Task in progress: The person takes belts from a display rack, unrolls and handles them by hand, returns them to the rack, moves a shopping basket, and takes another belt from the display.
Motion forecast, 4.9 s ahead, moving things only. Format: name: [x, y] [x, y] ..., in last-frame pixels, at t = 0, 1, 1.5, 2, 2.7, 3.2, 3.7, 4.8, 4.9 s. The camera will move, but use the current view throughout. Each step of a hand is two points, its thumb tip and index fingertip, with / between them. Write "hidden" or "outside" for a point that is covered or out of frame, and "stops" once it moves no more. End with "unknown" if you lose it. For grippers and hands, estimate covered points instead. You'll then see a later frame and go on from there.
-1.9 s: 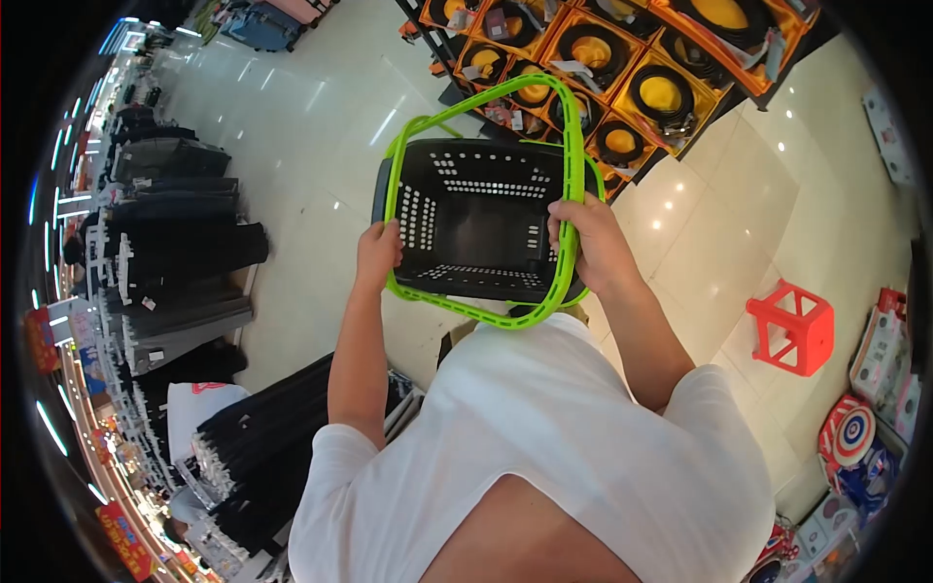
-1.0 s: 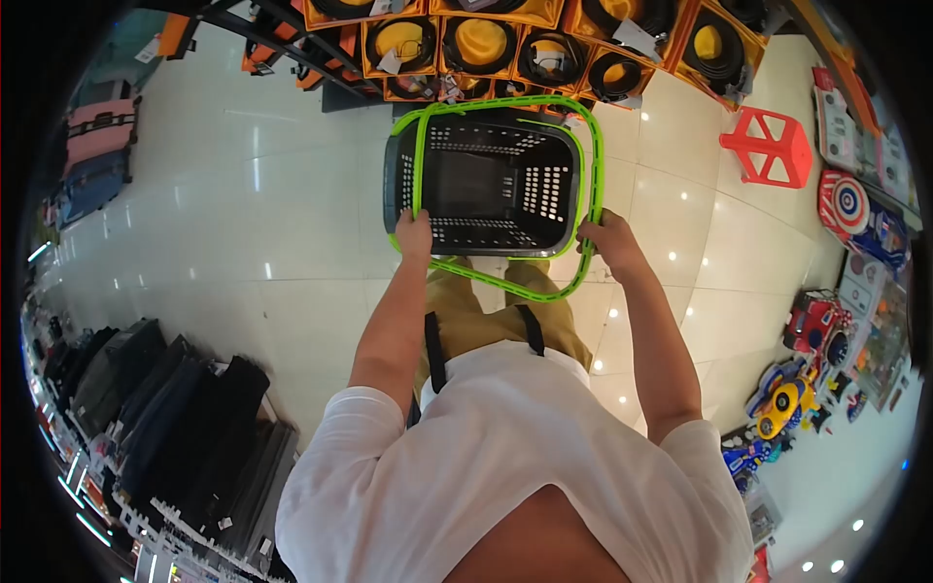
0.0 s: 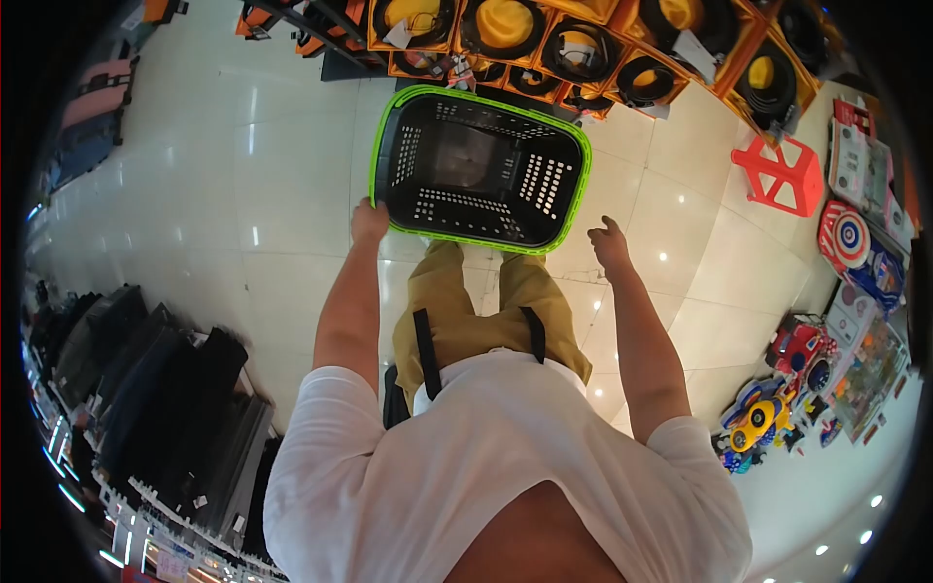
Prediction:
black shopping basket with green handles: [480, 168] [547, 164] stops
left hand: [381, 201]/[368, 198] [803, 578]/[808, 566] unknown
right hand: [589, 233]/[603, 218] [646, 282]/[647, 271] [632, 265]/[634, 254] [615, 294]/[621, 284] [663, 288]/[667, 280] [676, 250]/[679, 241] [644, 261]/[647, 251] [636, 282]/[639, 274] [642, 278]/[644, 270]

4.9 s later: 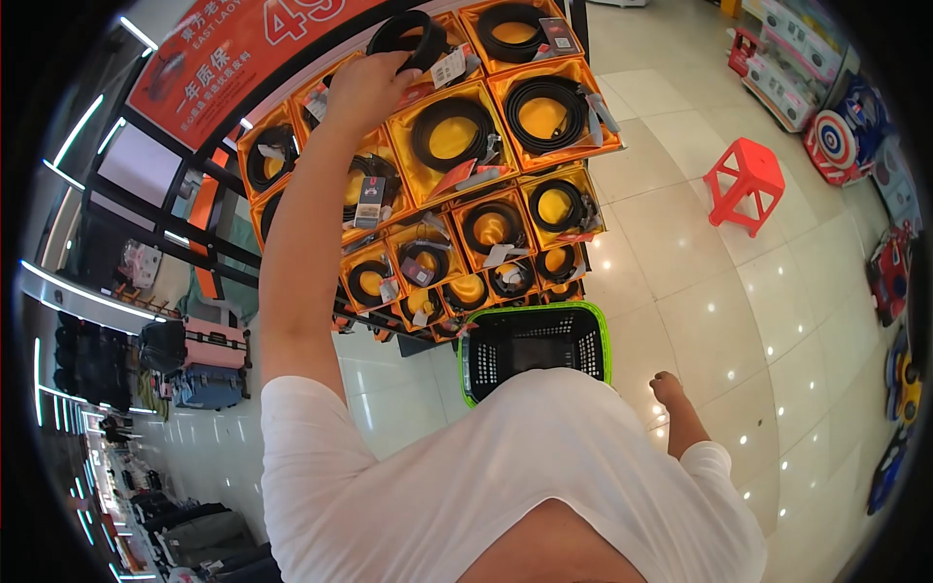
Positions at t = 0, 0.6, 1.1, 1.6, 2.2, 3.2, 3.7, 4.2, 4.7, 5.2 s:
coiled black leather belt: [407, 42] [339, 74] [230, 140] [220, 215] [455, 275] [521, 285] [527, 297] [529, 308] [510, 307] [502, 301]
left hand: [418, 70]/[408, 55] [359, 6]/outside unknown
right hand: [651, 383]/[656, 376] [630, 296]/[632, 280] [539, 309]/[545, 227] [449, 399]/[429, 368] [531, 333]/[518, 303] [541, 277]/[537, 269] [541, 313]/[544, 285] [548, 325]/[545, 288] [528, 330]/[534, 298] [493, 371]/[487, 332]

